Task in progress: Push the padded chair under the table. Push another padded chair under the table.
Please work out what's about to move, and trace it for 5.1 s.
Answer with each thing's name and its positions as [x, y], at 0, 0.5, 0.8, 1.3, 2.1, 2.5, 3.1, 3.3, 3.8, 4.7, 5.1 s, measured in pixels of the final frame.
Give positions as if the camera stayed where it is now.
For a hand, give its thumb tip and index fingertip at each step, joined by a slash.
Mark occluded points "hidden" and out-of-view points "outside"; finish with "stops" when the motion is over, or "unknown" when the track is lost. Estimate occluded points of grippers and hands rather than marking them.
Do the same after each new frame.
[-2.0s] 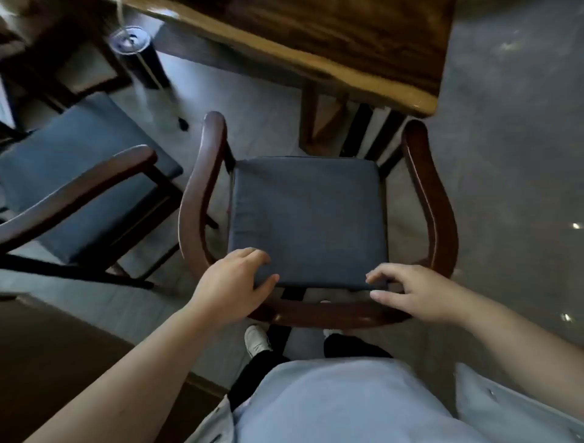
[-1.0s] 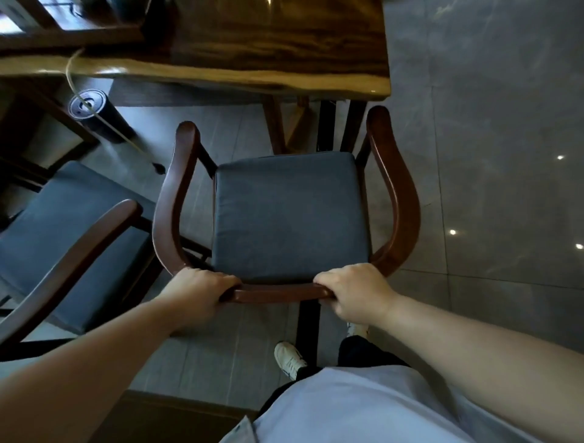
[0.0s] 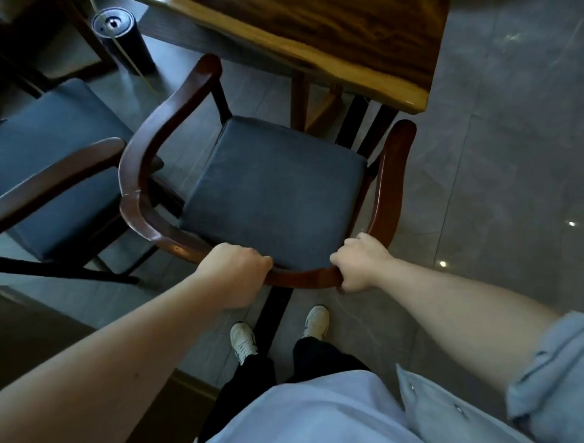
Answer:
wooden armchair with blue padded seat: [272, 196] [272, 193] [279, 191] [280, 191] [284, 188] [288, 178] stops
wooden armchair with blue padded seat: [64, 169] [64, 169] [64, 169] [64, 169] [64, 169] [64, 169] [64, 169] [64, 169] [69, 172] [97, 174] [108, 170]
left hand: [255, 277]/[262, 269] [258, 269]/[264, 261] [281, 270]/[285, 262] [216, 254]/[228, 245] [198, 237]/[207, 224] [78, 215]/[64, 196] outside outside outside outside outside
right hand: [340, 281]/[343, 271] [347, 275]/[351, 264] [363, 271]/[365, 259] [347, 279]/[339, 261] [307, 280]/[302, 238] [172, 207]/[160, 170] [14, 205]/outside outside outside outside [23, 217]/[23, 205]

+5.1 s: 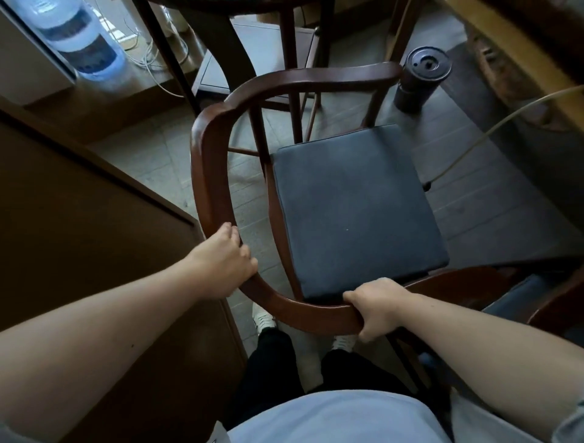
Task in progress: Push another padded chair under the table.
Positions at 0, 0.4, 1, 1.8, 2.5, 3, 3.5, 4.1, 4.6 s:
wooden armchair with blue padded seat: [347, 212] [366, 218] [365, 213] [384, 208] [386, 194] [394, 198] [395, 201] [395, 199] [403, 186]
left hand: [243, 269]/[252, 252] [308, 308]/[311, 296] [287, 283]/[301, 276] [300, 254]/[303, 244] [313, 215]/[315, 199] [314, 229]/[326, 213] [302, 209]/[332, 191] [302, 191]/[307, 186] [311, 146]/[321, 151]
right hand: [360, 338]/[355, 310] [443, 352]/[428, 324] [329, 349]/[339, 316] [407, 354]/[407, 337] [381, 307]/[393, 298] [395, 324]/[402, 301] [347, 267]/[369, 244] [347, 262]/[359, 258] [340, 212]/[358, 220]

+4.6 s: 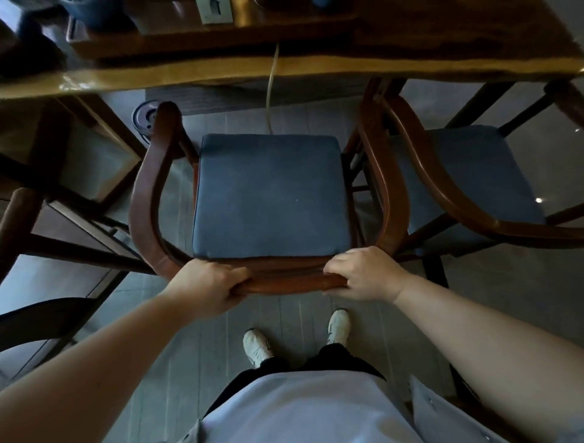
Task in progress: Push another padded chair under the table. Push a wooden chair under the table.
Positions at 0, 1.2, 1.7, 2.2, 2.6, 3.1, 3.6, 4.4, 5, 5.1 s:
wooden armchair with blue padded seat: [272, 199] [277, 197] [272, 183] stops
wooden chair with bare seat and curved back: [50, 274] [50, 274] [50, 274] [50, 274] [50, 274] [50, 274] [37, 288] [40, 290] [92, 253] [97, 246]
left hand: [243, 292]/[245, 279] [278, 289]/[275, 270] [265, 281]/[235, 246] [92, 345]/[31, 324] outside outside outside outside outside outside
right hand: [322, 291]/[328, 273] [352, 284]/[352, 264] [306, 296]/[283, 236] [192, 292]/[150, 242] [70, 279]/[28, 241] outside outside outside [37, 314]/[46, 305] [39, 310]/[46, 301]

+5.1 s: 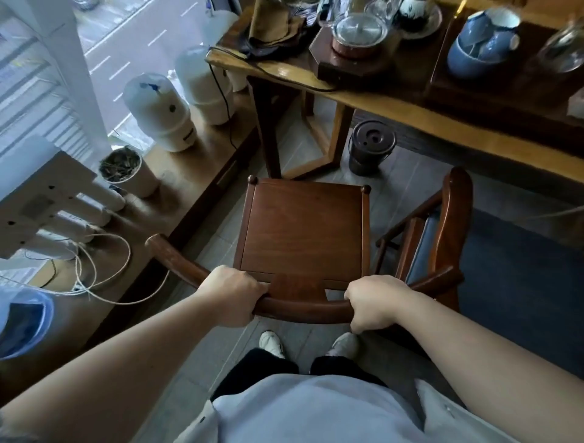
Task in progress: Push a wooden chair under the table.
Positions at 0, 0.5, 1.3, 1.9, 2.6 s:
wooden chair with bare seat and curved back: [305, 236] [313, 229] [308, 221] [318, 223] [323, 228]
left hand: [251, 302]/[263, 294] [253, 278]/[262, 270] [212, 232]/[216, 230] [246, 254]/[248, 250] [250, 267]/[256, 259]
right hand: [355, 327]/[356, 318] [350, 316]/[350, 305] [280, 288]/[293, 280] [332, 300]/[334, 292] [344, 311]/[343, 305]

